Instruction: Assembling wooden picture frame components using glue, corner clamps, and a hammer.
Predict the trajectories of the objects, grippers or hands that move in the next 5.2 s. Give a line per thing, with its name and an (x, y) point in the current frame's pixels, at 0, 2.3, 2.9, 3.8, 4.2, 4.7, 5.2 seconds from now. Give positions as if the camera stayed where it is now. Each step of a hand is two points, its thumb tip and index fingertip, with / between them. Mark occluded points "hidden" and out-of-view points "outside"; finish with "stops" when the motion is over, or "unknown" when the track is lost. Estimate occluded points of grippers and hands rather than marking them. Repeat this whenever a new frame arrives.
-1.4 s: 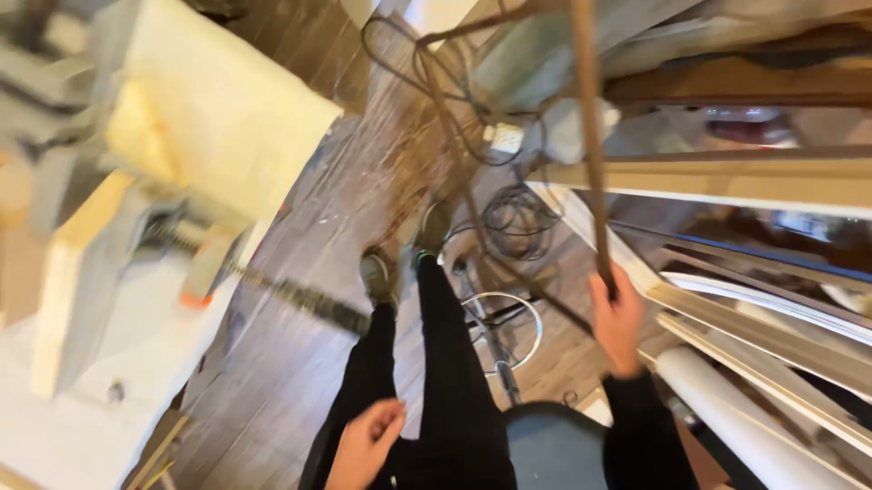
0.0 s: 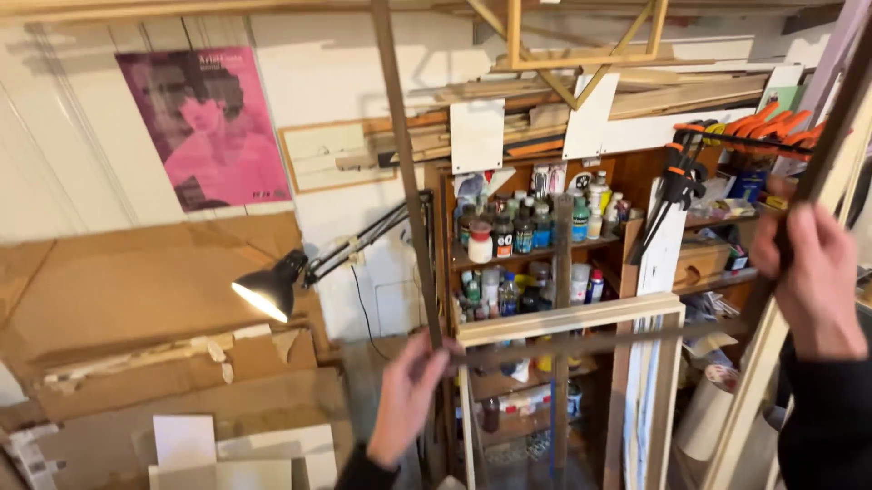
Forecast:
left hand: (438, 356)/(444, 333) (288, 420)/(312, 408) outside outside outside outside outside

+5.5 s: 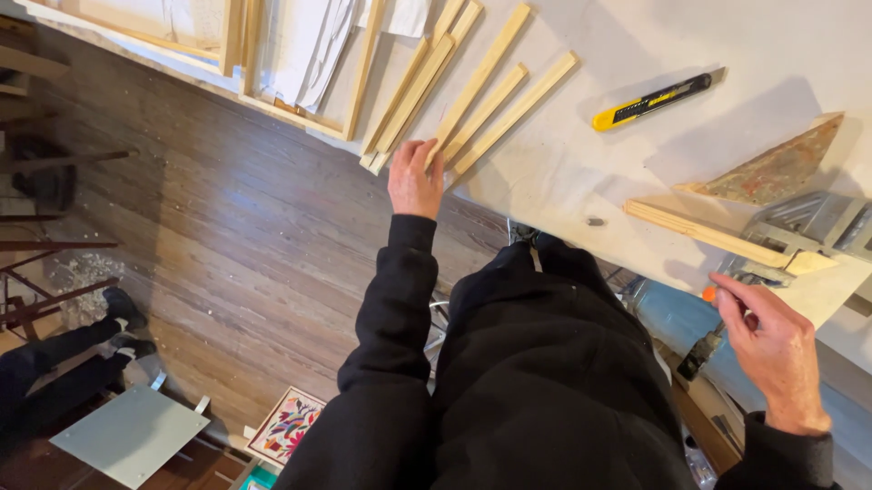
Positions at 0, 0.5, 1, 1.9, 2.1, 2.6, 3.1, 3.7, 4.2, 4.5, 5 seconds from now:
long wooden strip: (476, 87) (497, 92) (504, 88) stops
short wooden strip: (416, 95) (416, 95) (416, 95) (416, 95) (416, 95) (416, 95) (437, 79) (463, 96) (455, 73) (430, 67) (430, 70)
left hand: (437, 153)/(432, 143) (459, 185)/(456, 155) (444, 195)/(437, 187) (450, 204)/(437, 192) (425, 192)/(411, 183) (392, 119)/(389, 103) (418, 122)/(407, 101) (438, 127)/(431, 103) (448, 126)/(435, 111) (424, 116)/(415, 109) (419, 127)/(409, 103)
right hand: (720, 294)/(718, 279) (696, 297)/(690, 276) (666, 297)/(663, 280) (658, 309)/(656, 291) (657, 303)/(654, 286) (650, 301)/(644, 283) (646, 300)/(640, 282) (644, 294)/(637, 277) (635, 286)/(630, 269) stops

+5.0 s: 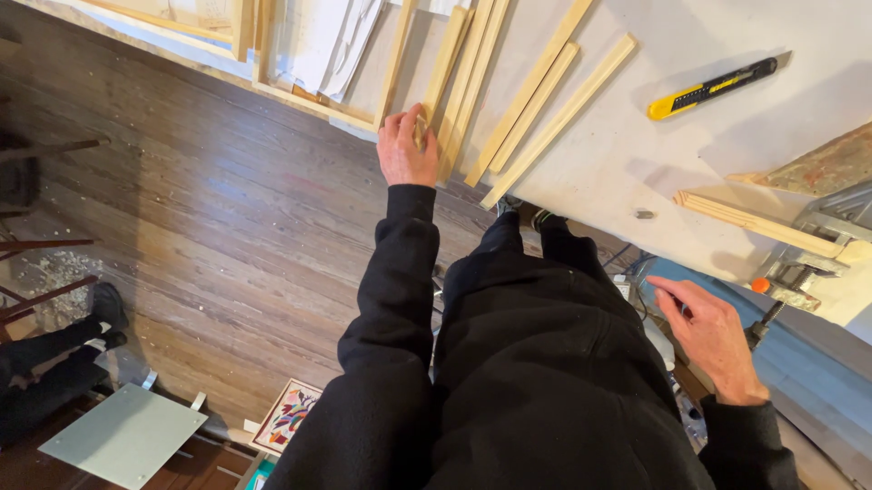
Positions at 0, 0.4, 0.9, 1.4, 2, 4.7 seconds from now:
large light wooden frame: (157, 14) (157, 14) (157, 14) (157, 14) (157, 14) outside
long wooden strip: (559, 122) (559, 122) (569, 102) (600, 111) (587, 115) (587, 115)
short wooden strip: (534, 108) (534, 108) (540, 94) (578, 100) stops
short wooden strip: (441, 71) (444, 71) (469, 74) stops
left hand: (428, 131)/(418, 106) (446, 131)/(434, 106) (521, 175)/(525, 144) (531, 165)/(530, 130) (630, 219)/(657, 185) (289, 24)/(276, 11)
right hand: (658, 295)/(653, 277) (659, 299)/(656, 282) (662, 308)/(659, 292) (675, 333)/(674, 317) (771, 349)/(809, 340) (665, 346)/(671, 336)

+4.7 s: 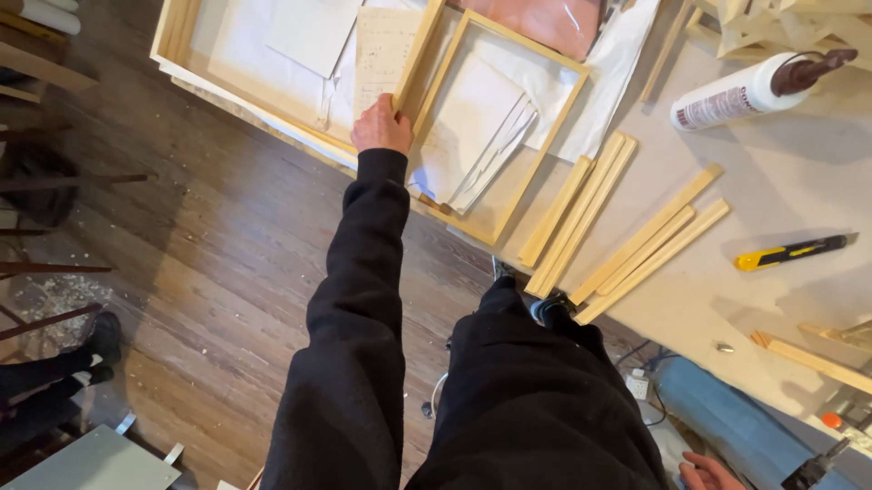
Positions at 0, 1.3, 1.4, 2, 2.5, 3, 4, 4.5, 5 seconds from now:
large light wooden frame: (293, 48) (313, 39) stops
long wooden strip: (653, 261) (653, 261) (653, 261) (653, 261) (653, 261) (653, 261) (653, 261) (669, 252) (669, 264)
short wooden strip: (556, 211) (556, 211) (556, 211) (559, 194) (566, 198) (541, 200) stops
left hand: (400, 115)/(391, 103) (472, 162)/(465, 140) (528, 205)/(527, 196) (537, 222)/(540, 189) (549, 222)/(550, 194) (613, 249)/(618, 231) (581, 244)/(589, 237) (609, 262)/(604, 249) (614, 280)/(620, 241)
right hand: (682, 462)/(687, 452) (684, 464)/(685, 450) (681, 463)/(680, 451) (692, 463)/(692, 449) (698, 458)/(696, 443) (706, 456)/(706, 439) (757, 445)/(750, 421) (755, 458)/(748, 435) (693, 433)/(692, 408)

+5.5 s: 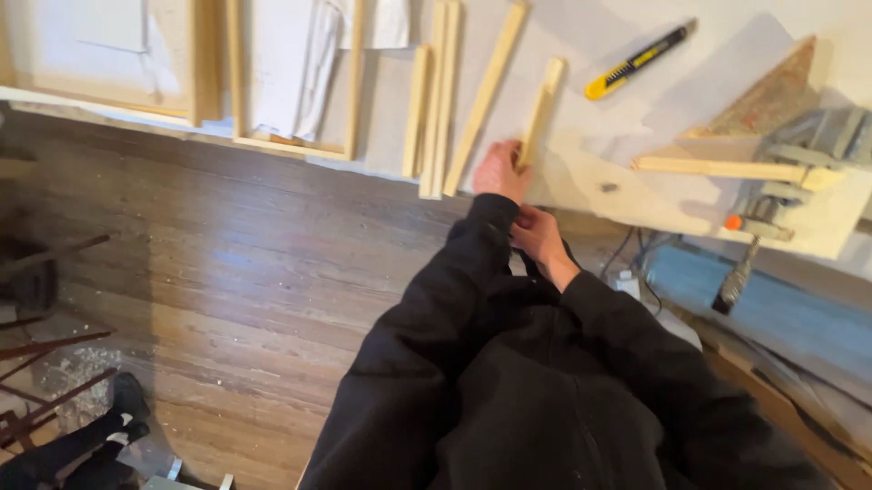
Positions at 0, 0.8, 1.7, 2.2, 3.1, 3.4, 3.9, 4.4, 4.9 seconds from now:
long wooden strip: (541, 122) (672, 179) (584, 126) (496, 196) (504, 101) (501, 101) (571, 103) (573, 94) (526, 152)
short wooden strip: (533, 129) (427, 86) (603, 140) (576, 177) (546, 180) (545, 157) (551, 83) (558, 86) (572, 96)
left hand: (527, 164)/(517, 141) (430, 151)/(411, 98) (559, 188)/(558, 126) (520, 206)/(559, 162) (521, 103)/(513, 60) (496, 101)/(513, 77) (526, 120)/(524, 87) (561, 141)/(534, 76) (572, 152)/(545, 84)
right hand: (506, 219)/(503, 214) (746, 199)/(756, 175) (609, 133)/(612, 114) (596, 181)/(587, 160) (555, 227)/(553, 209) (573, 202)/(570, 184) (555, 159)/(562, 138) (538, 181)/(545, 147) (586, 98)/(592, 76)

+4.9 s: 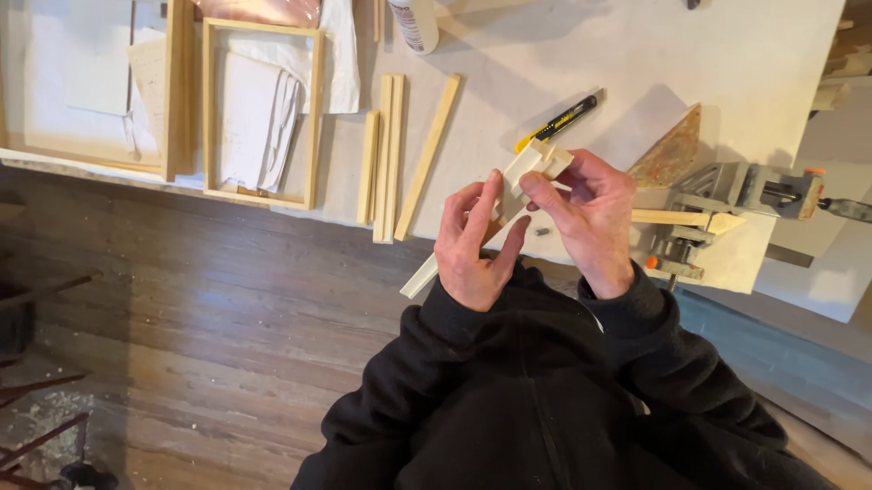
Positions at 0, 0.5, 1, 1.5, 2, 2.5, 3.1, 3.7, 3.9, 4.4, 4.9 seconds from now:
long wooden strip: (480, 229) (481, 219) (481, 217) (484, 215) (488, 215) (502, 223) (442, 267) (371, 263) (361, 258) (360, 271) (342, 283)
short wooden strip: (515, 184) (517, 177) (516, 175) (515, 176) (517, 177) (530, 187) (479, 226) (401, 210) (388, 202) (395, 212) (366, 224)
left hand: (523, 222)/(495, 171) (515, 213)/(497, 162) (511, 211)/(495, 160) (513, 213)/(495, 161) (512, 214)/(496, 162) (526, 227)/(511, 171) (492, 250)/(466, 214) (414, 230)/(377, 199) (405, 227)/(366, 197) (401, 234)/(367, 202) (385, 242)/(347, 218)
right hand: (530, 180)/(535, 160) (531, 174)/(533, 147) (527, 174)/(532, 148) (526, 175)/(529, 150) (527, 177)/(528, 155) (538, 205)/(536, 137) (503, 239)/(481, 198) (436, 205)/(427, 171) (425, 195)/(423, 182) (441, 191)/(435, 187) (435, 219)/(440, 231)

